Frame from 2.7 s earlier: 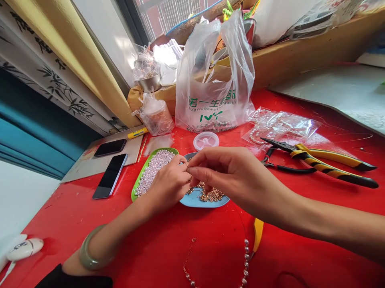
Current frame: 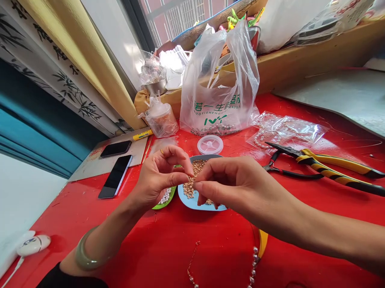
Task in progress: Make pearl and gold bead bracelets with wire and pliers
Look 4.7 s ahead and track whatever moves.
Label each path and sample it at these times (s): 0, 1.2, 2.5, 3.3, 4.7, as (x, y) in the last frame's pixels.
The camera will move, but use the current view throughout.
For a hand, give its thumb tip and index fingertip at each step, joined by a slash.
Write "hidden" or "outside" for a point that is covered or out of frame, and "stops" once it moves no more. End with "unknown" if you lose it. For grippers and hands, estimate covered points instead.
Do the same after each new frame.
wire strand with pearl and gold beads: (254, 264) (252, 262) (251, 262) (250, 261) (242, 256)
left hand: (193, 179)/(184, 161) (194, 180)/(184, 159) (192, 176)/(192, 174) (192, 176)/(193, 176) (167, 180)/(169, 180)
right hand: (200, 186)/(197, 197) (202, 187)/(199, 196) (193, 183)/(191, 192) (193, 183)/(190, 192) (198, 171)/(195, 178)

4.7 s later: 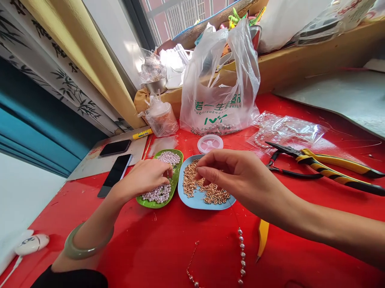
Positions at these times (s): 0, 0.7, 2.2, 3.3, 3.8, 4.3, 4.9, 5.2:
wire strand with pearl and gold beads: (243, 255) (248, 257) (250, 256) (249, 253) (251, 257) (250, 258) (250, 255) (252, 256)
white pearl bead: hidden (185, 166) (193, 175) hidden hidden hidden hidden hidden
left hand: (167, 179)/(169, 180) (185, 166)/(182, 163) (192, 174)/(196, 168) (194, 189)/(195, 191) (194, 189)/(198, 190) (198, 189)/(197, 192) (192, 165)/(184, 163) (193, 167)/(188, 167)
right hand: (198, 170)/(196, 177) (196, 176)/(191, 184) (193, 180)/(189, 185) (197, 174)/(187, 180) (197, 177)/(187, 179) (196, 177)/(187, 181) (196, 176)/(193, 183) (199, 180)/(198, 193)

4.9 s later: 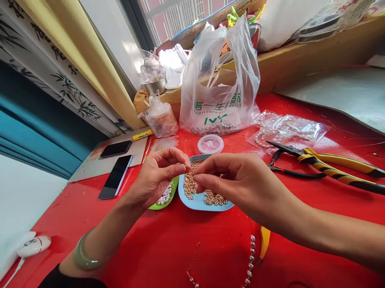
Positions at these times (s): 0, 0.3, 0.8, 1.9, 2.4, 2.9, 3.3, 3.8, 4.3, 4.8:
white pearl bead: hidden hidden hidden hidden (172, 154) (187, 172) (189, 174) (192, 175) (193, 177) (192, 181)
left hand: (191, 166)/(184, 164) (193, 168)/(188, 168) (195, 172)/(192, 172) (173, 173)/(175, 173) (173, 156)/(170, 155) (190, 171)/(188, 168) (193, 175)/(190, 169) (194, 172)/(194, 172) (196, 177)/(195, 174) (195, 184)/(191, 179)
right hand: (196, 178)/(193, 184) (199, 181)/(198, 194) (200, 184)/(199, 195) (195, 171)/(191, 170) (195, 174)/(192, 179) (196, 183)/(193, 196) (200, 188)/(200, 201) (202, 189)/(202, 201) (202, 188)/(202, 201) (199, 185)/(192, 195)

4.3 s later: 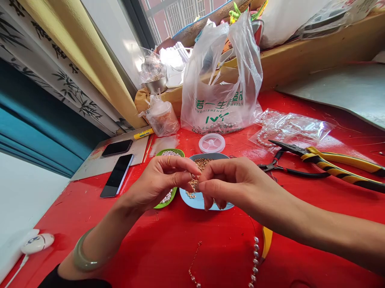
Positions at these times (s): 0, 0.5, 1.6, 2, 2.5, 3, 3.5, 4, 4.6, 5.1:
wire strand with pearl and gold beads: (256, 261) (254, 260) (241, 249) (246, 252) (245, 270) (250, 276) (253, 267) (254, 262) (254, 260) (257, 264)
white pearl bead: (195, 176) (194, 180) (195, 185) (198, 177) hidden hidden hidden hidden hidden hidden
left hand: (198, 176)/(196, 173) (197, 183)/(193, 178) (202, 188)/(197, 182) (198, 178)/(201, 175) (194, 174)/(195, 178) (201, 180)/(202, 182) (203, 181)/(208, 181) (201, 188)/(203, 191) (207, 176)/(204, 177) (209, 182)/(203, 176)
right hand: (204, 187)/(204, 200) (200, 184)/(193, 194) (196, 182)/(186, 194) (193, 182)/(191, 185) (187, 189)/(187, 186) (201, 183)/(198, 186) (216, 185)/(215, 189) (218, 184)/(218, 188) (220, 183)/(219, 188) (219, 189)/(222, 199)

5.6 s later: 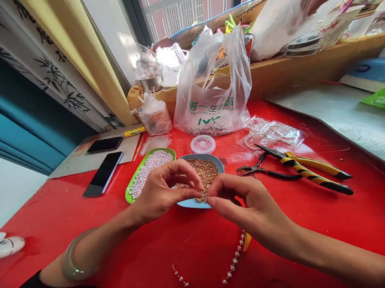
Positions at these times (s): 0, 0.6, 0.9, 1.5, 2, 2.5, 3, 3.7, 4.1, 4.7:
wire strand with pearl and gold beads: (237, 255) (234, 261) (233, 263) (234, 254) (236, 248) (236, 247) (233, 247) (231, 252) (232, 252) (236, 255)
left hand: (204, 195)/(196, 184) (204, 195)/(203, 192) (203, 197)/(204, 194) (204, 195)/(198, 178) (194, 172)/(192, 171) (157, 172)/(160, 172) (158, 167)/(161, 169) (166, 169)/(165, 170) (167, 170)/(167, 169) (165, 161)/(165, 160)
right hand: (209, 198)/(213, 211) (210, 201)/(214, 212) (211, 202)/(214, 213) (199, 197)/(203, 196) (204, 189)/(203, 189) (205, 183)/(206, 188) (205, 181)/(205, 185) (211, 171)/(211, 173) (211, 170)/(211, 172) (218, 162)/(217, 167)

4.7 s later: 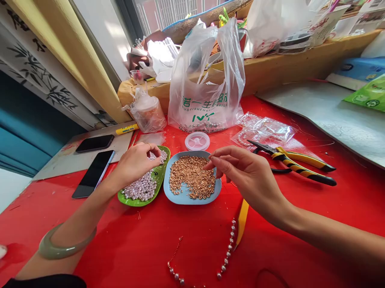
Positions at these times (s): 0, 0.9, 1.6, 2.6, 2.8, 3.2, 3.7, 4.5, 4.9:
white pearl bead: (161, 158) (191, 181) (193, 186) (197, 187) hidden hidden hidden hidden hidden
left hand: (159, 158)/(159, 158) (192, 182)/(190, 178) (195, 188)/(193, 182) (197, 189)/(199, 187) (194, 178)/(197, 174) (195, 191)/(198, 187) (194, 185)/(198, 188) (193, 189)/(196, 189) (195, 190)/(197, 188)
right hand: (211, 158)/(211, 163) (201, 195)/(206, 207) (204, 195)/(209, 206) (198, 185)/(195, 192) (200, 179)/(200, 188) (212, 165)/(210, 172) (210, 167)/(209, 173) (209, 169)/(209, 176) (208, 170)/(207, 176)

